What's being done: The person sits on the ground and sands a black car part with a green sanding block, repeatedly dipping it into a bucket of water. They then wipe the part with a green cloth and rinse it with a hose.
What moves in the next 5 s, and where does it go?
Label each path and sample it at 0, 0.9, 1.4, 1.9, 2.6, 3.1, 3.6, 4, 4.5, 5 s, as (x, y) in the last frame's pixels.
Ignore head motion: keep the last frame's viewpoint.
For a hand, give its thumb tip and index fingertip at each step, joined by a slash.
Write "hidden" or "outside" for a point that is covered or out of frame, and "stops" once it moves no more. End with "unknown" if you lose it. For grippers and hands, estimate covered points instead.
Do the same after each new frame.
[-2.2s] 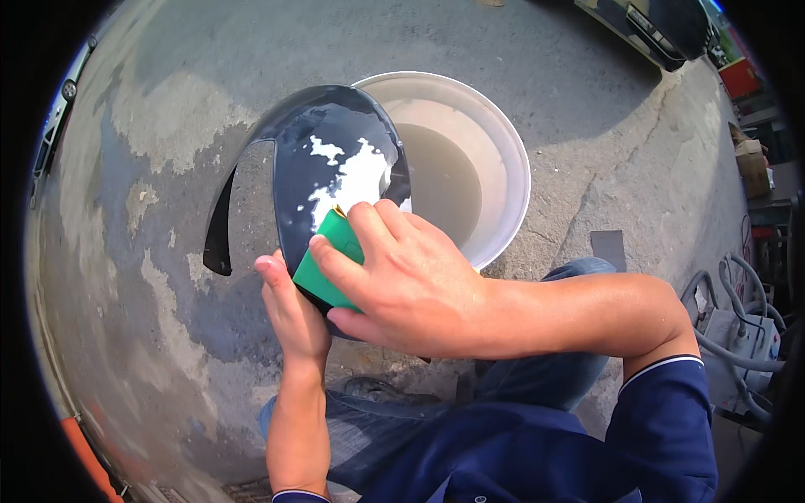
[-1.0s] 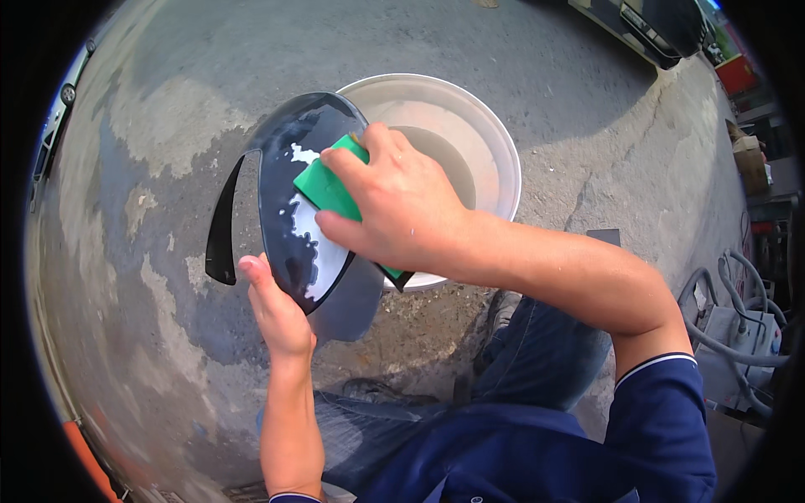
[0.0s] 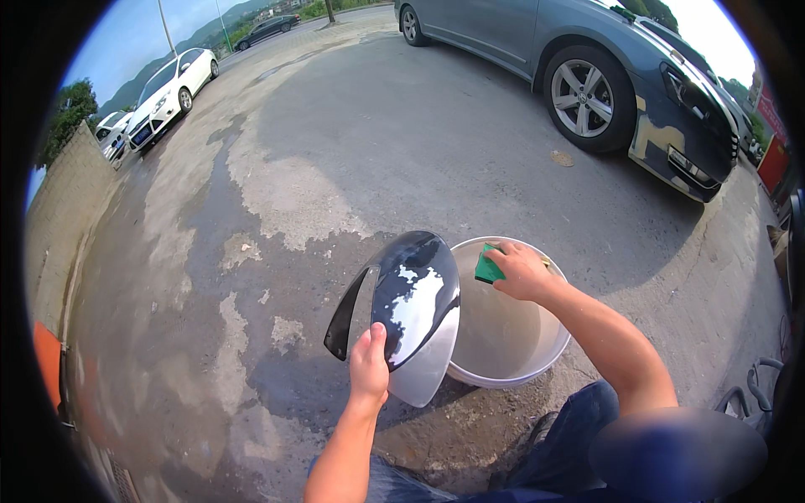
black car mirror cover: (413, 308) (432, 276) (441, 274) (448, 283) (466, 320) (462, 319) (457, 322) (463, 320) (453, 324) (461, 320)
green sanding block: (497, 265) (530, 292) (537, 293) (532, 298) (510, 286) (484, 282) (470, 300) (491, 277) (470, 310) (508, 283)
left hand: (374, 320)/(398, 324) (413, 356)/(405, 340) (423, 369)/(403, 352) (433, 376)/(418, 357) (428, 385)/(418, 375) (423, 388)/(417, 373) (427, 385)/(418, 373) (423, 384)/(415, 373) stops
right hand: (498, 284)/(489, 256) (540, 253)/(503, 265) (556, 248)/(508, 258) (562, 257)/(514, 266) (499, 294)/(505, 256) (478, 289)/(481, 265) (467, 312)/(471, 285) (482, 284)/(492, 257) (463, 323)/(472, 289) (496, 283)/(511, 258)

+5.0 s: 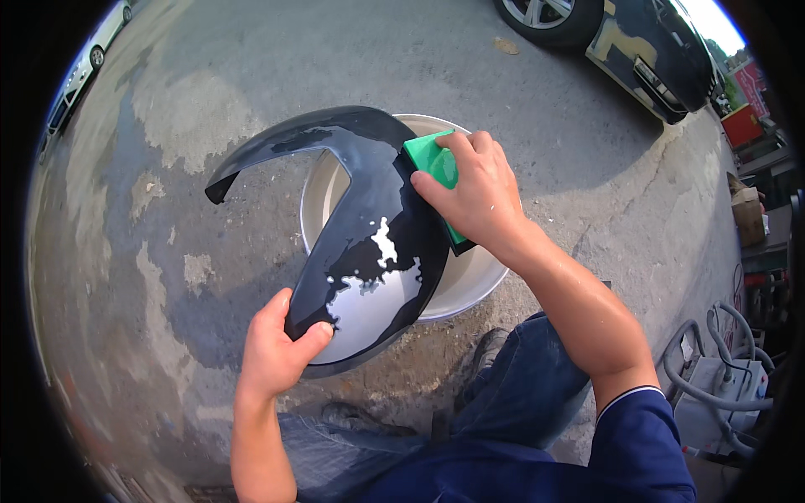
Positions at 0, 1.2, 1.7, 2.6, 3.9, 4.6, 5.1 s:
black car mirror cover: (375, 233) (356, 232) (355, 233) (367, 211) (357, 231) (361, 212) (346, 232)
green sanding block: (440, 176) (377, 227) (378, 232) (346, 278) (406, 184) (371, 251) (375, 199)
left hand: (326, 324)/(316, 308) (332, 327)/(318, 309) (333, 327)/(318, 305) (330, 325)/(319, 299) (325, 320)/(315, 302) (325, 319)/(315, 300) (322, 316)/(314, 292)
right hand: (421, 177)/(444, 141) (375, 253)/(376, 197) (379, 260)/(370, 207) (365, 292)/(350, 235) (390, 217)/(400, 167) (374, 258)/(378, 207) (361, 231)/(374, 184)

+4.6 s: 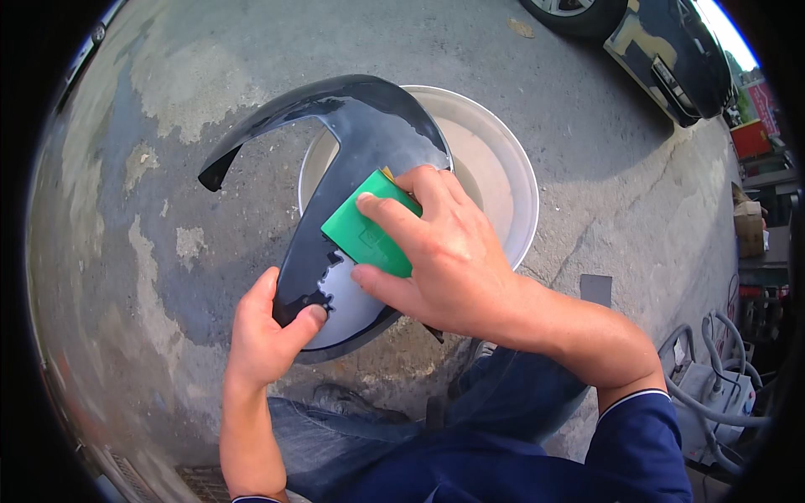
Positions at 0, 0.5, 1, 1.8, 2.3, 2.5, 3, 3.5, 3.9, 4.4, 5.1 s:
black car mirror cover: (365, 189) (347, 210) (357, 206) (367, 191) (355, 207) (357, 176) (358, 200) (373, 174) (367, 173) (365, 190) (364, 195)
green sanding block: (375, 233) (382, 175) (420, 164) (347, 257) (415, 158) (359, 230) (412, 150) (336, 248) (341, 241) (414, 147) (420, 148)
right hand: (378, 241)/(385, 184) (364, 211)/(382, 158) (391, 207)/(406, 150) (355, 276)/(353, 211) (391, 190)/(410, 139) (358, 251)/(363, 186) (378, 180)/(399, 127) (336, 267)/(337, 203) (339, 263)/(341, 195) (380, 179)/(402, 127) (388, 175)/(408, 123)

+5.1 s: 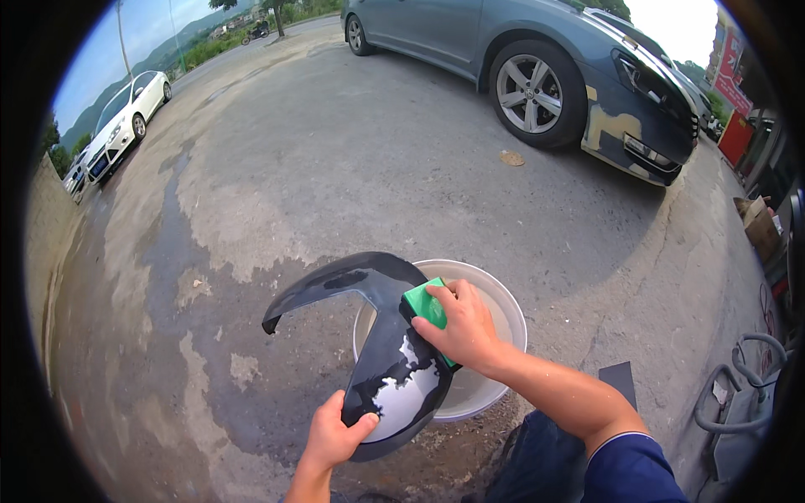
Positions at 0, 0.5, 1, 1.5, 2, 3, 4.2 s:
black car mirror cover: (396, 346) (394, 337) (361, 357) (337, 340) (338, 348) (353, 301) (316, 343)
green sanding block: (430, 312) (379, 379) (451, 329) (451, 320) (401, 328) (399, 346) (399, 346)
left hand: (373, 417)/(362, 403) (367, 419)/(359, 404) (330, 406)/(327, 392) (310, 394)/(315, 388) (316, 385)/(326, 386) (362, 424)/(325, 413) (314, 402)/(307, 394)
right hand: (411, 332)/(421, 296) (382, 386)/(384, 346) (439, 326)/(449, 299) (448, 342)/(434, 320) (402, 357)/(387, 312) (423, 343)/(400, 306) (375, 379)/(359, 371)

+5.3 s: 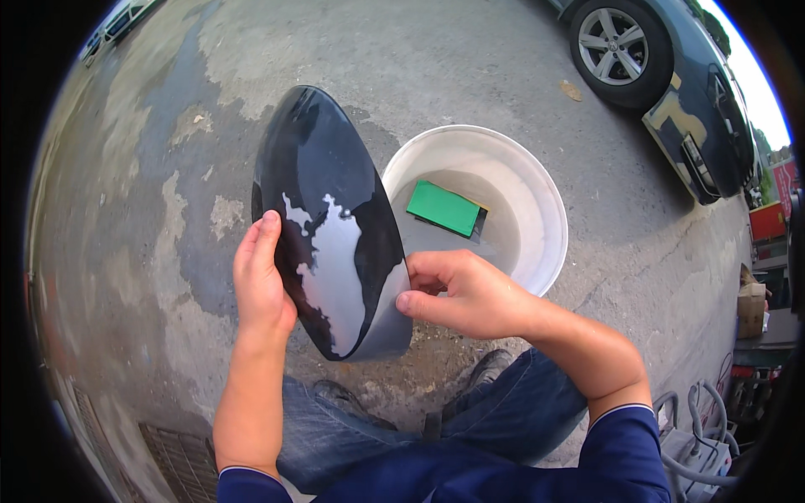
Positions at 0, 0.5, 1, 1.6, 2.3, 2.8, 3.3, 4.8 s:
black car mirror cover: (330, 226) (341, 223) (339, 238) (332, 257) (322, 242) (325, 221) (326, 221) hidden
left hand: (269, 213)/(288, 209) (278, 217)/(299, 211) (280, 217)/(302, 210) (261, 213)/(286, 206) (246, 211)/(271, 203) (253, 217)/(265, 207) (272, 219)/(277, 210) unknown
right hand: (401, 300)/(398, 293) (398, 267)/(416, 300) (394, 310)/(415, 301) (407, 354)/(411, 338) (424, 326)/(408, 318) (429, 289)/(408, 272) (437, 230)/(428, 202) (643, 438)/(637, 440)

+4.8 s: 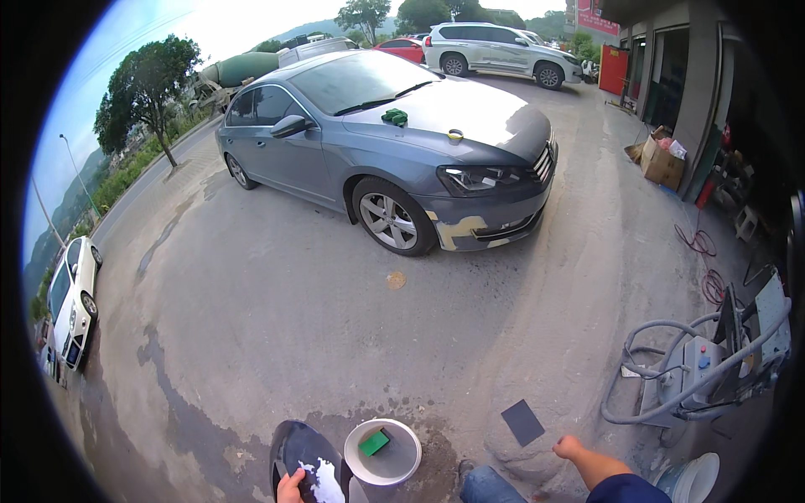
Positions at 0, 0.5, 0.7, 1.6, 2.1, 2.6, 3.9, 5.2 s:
black car mirror cover: (308, 465) (305, 420) (329, 390) (317, 236) (344, 190) (342, 150) (294, 157) (305, 147)
green cloth: (395, 117) (395, 117) (395, 117) (395, 117) (395, 117) (388, 130) (335, 151) (354, 144)
left hand: (300, 466)/(303, 463) (293, 413)/(293, 403) (301, 374)/(305, 366) (292, 228)/(294, 231) (324, 179)/(319, 188) (335, 147)/(329, 152) (293, 159)/(295, 161) (292, 151)/(292, 150)
right hand: (552, 449)/(555, 449) (580, 449)/(583, 447) (562, 421)/(565, 418) (438, 195)/(434, 184) (400, 123)/(399, 111) (387, 118)/(385, 120) (342, 140)/(341, 139) (360, 153)/(350, 139)

